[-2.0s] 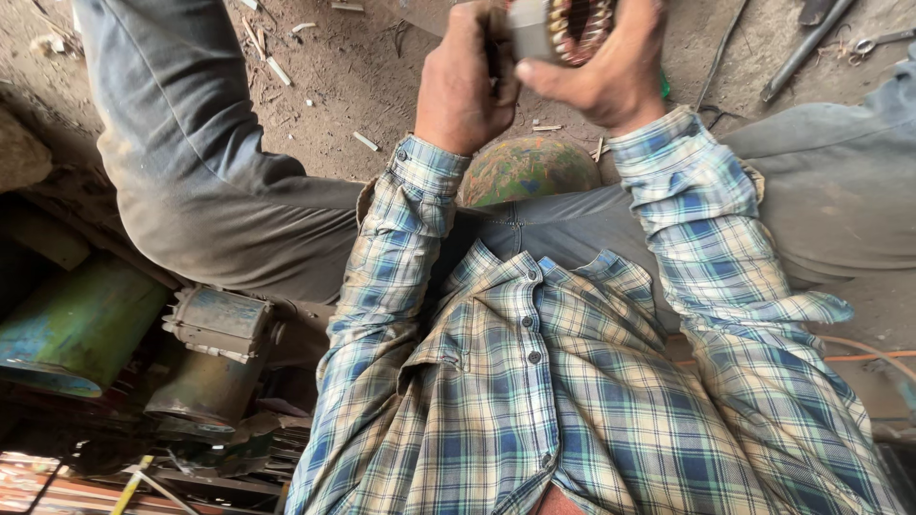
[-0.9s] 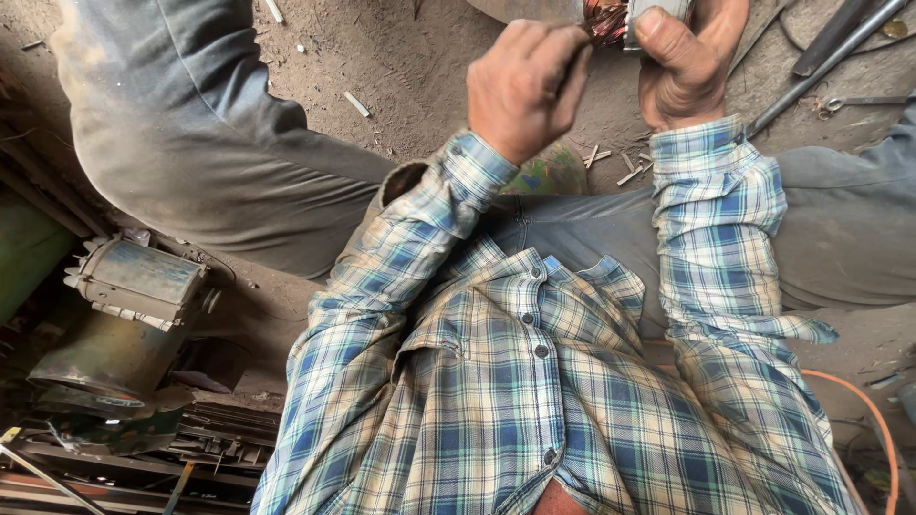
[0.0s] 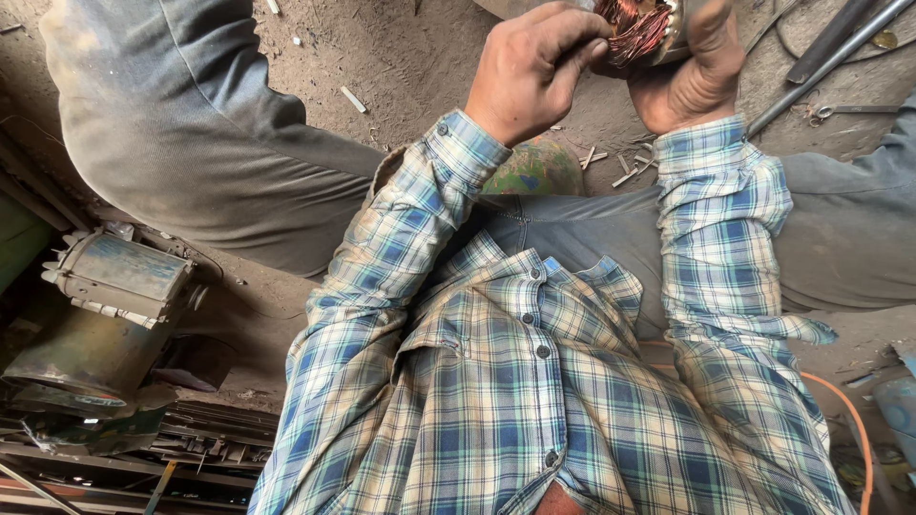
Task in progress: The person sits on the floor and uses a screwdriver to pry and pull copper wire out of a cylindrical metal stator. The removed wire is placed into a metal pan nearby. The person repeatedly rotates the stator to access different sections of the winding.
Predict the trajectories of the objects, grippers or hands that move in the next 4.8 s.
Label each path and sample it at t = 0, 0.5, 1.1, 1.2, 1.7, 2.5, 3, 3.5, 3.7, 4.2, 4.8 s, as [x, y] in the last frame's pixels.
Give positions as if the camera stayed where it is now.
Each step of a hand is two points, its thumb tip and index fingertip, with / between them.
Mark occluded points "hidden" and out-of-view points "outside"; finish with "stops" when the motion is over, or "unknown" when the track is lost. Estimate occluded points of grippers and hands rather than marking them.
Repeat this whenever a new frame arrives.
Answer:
cylindrical metal stator with copper windings: [651, 29] [595, 62] [661, 20] [662, 22] [660, 27] [646, 34] [650, 33] [650, 34] [646, 37] [650, 33] [664, 24]
left hand: [601, 45]/[606, 27] outside [598, 70]/[600, 43] [597, 71]/[601, 40] [590, 55]/[590, 26] [579, 38]/[574, 17] [582, 31]/[580, 8] [591, 51]/[594, 10] [585, 55]/[589, 6] [584, 54]/[588, 21] [591, 31]/[586, 4]
right hand: [712, 13]/outside [625, 78]/[595, 15] [698, 30]/outside [693, 29]/outside [672, 31]/outside [658, 42]/outside [674, 22]/outside [672, 23]/outside [666, 26]/outside [667, 16]/outside [690, 21]/outside

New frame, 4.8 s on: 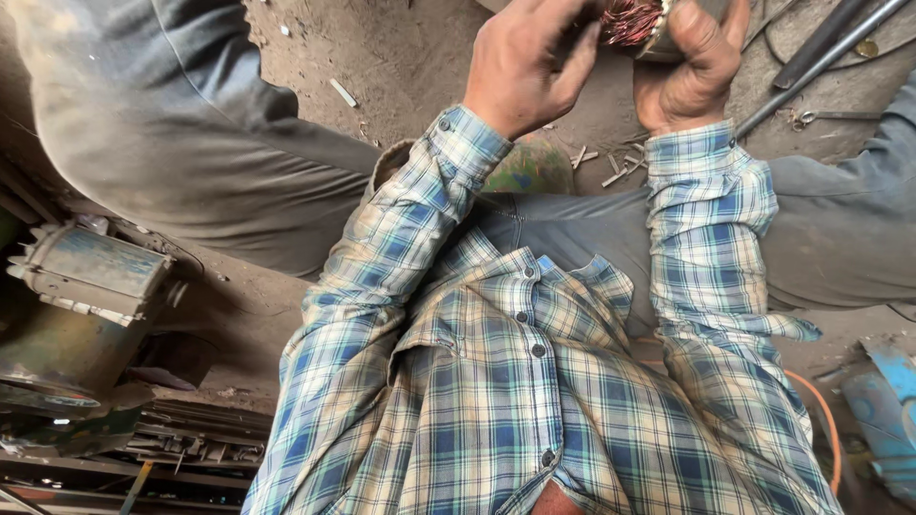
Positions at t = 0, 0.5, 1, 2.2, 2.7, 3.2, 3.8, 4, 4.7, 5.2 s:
cylindrical metal stator with copper windings: [661, 24] [652, 30] [651, 32] [636, 46] [629, 48] [637, 44] [648, 39] [649, 38] [634, 49] [632, 45]
left hand: [591, 28]/[588, 0] [598, 45]/[590, 27] [592, 43]/[584, 23] [611, 50]/[611, 47] [607, 51]/[600, 42] [605, 25]/[591, 8] [588, 29]/[602, 2] [613, 37]/[603, 18] [621, 58]/[604, 54] [615, 51]/[602, 45]
right hand: [686, 22]/outside [665, 27]/outside [659, 26]/outside [657, 24]/[657, 9] [638, 26]/[643, 38] unknown

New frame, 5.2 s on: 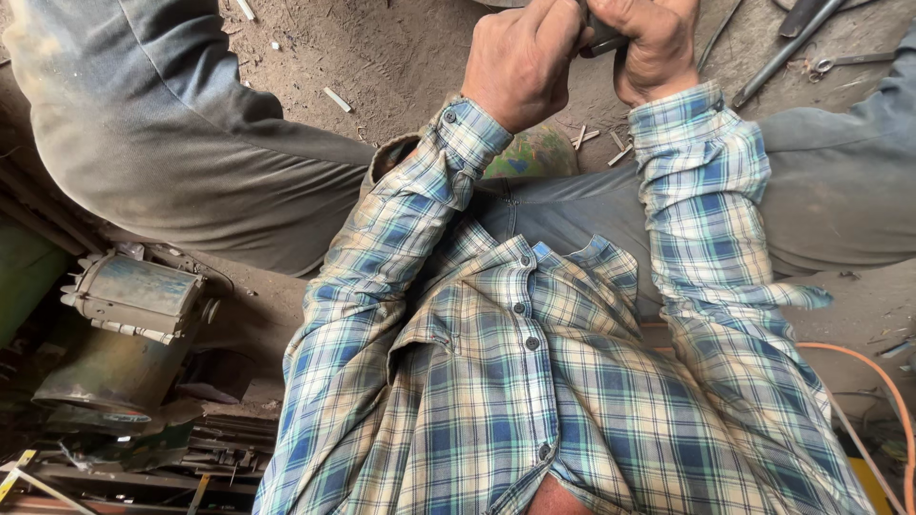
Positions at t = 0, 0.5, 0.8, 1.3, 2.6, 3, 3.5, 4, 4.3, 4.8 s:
cylindrical metal stator with copper windings: [601, 26] outside outside outside outside outside outside outside outside outside
left hand: [584, 33]/[568, 29] [597, 23]/outside [620, 9]/outside outside outside outside outside outside outside outside
right hand: [607, 5]/[609, 23] outside outside outside outside outside outside outside outside outside

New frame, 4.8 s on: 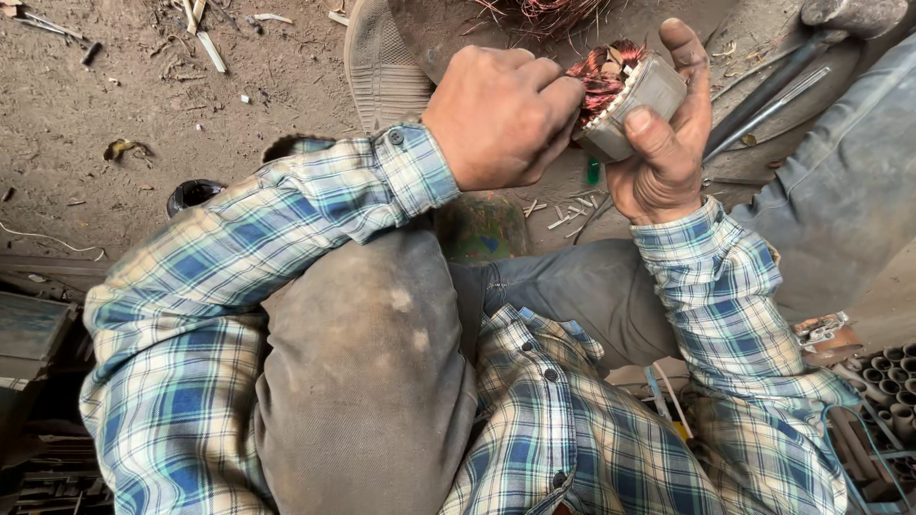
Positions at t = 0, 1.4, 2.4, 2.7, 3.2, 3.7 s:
cylindrical metal stator with copper windings: [627, 103] [637, 97] [531, 63] [514, 74] [503, 68] [502, 74]
green-handled screwdriver: [593, 167] [593, 167] [593, 167] [595, 181] [588, 219] [480, 170]
left hand: [569, 125]/[558, 101] [565, 122]/outside [526, 97]/outside [519, 99]/[525, 12] [516, 128]/[516, 16] [513, 119]/[513, 38]
right hand: [641, 115]/[669, 31] [716, 90]/[636, 53] [599, 164]/[635, 152] [615, 164]/[633, 157] [634, 214]/[638, 198] [573, 193]/[581, 172]

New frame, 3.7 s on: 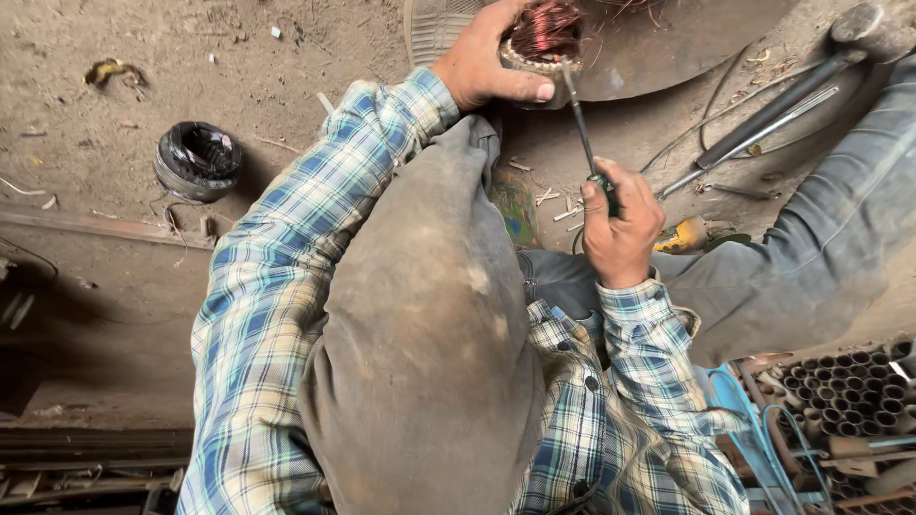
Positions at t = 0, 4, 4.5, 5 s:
cylindrical metal stator with copper windings: [542, 46] [559, 79] [555, 74] [550, 68]
green-handled screwdriver: [591, 160] [534, 107] [603, 118] [579, 136]
left hand: [547, 97]/[559, 9] [558, 131]/[549, 60] unknown
right hand: [590, 183]/[602, 162] [604, 155]/[618, 122] [657, 157]/[662, 129] [607, 157]/[619, 117]

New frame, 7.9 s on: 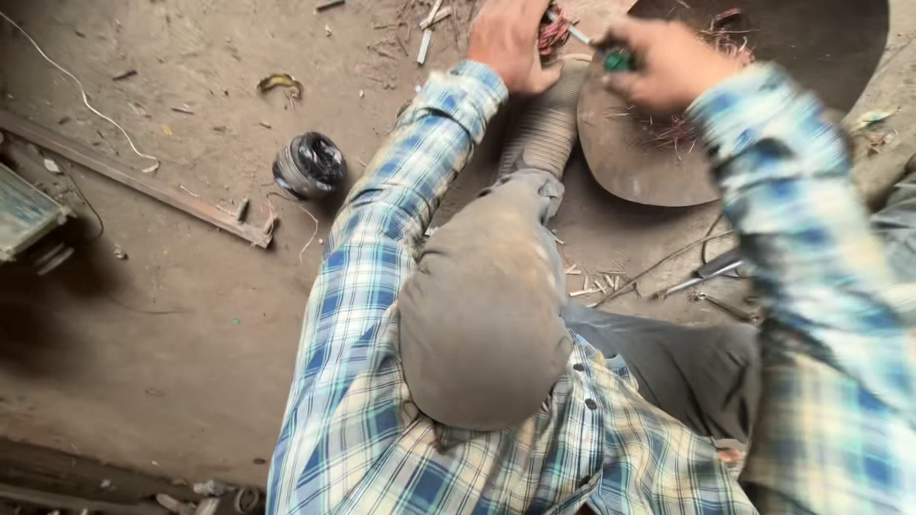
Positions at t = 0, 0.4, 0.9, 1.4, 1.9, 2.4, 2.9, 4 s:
cylindrical metal stator with copper windings: [548, 34] outside [802, 485] outside outside outside outside [830, 496]
green-handled screwdriver: [597, 47] [673, 128] [647, 236] [663, 261] [808, 504] outside outside outside
left hand: [556, 39]/[540, 4] outside outside outside outside outside outside [910, 495]/[899, 493]
right hand: [604, 60]/[598, 23] [656, 170]/[681, 139] [656, 253]/[655, 235] [665, 281]/[681, 256] outside outside outside outside

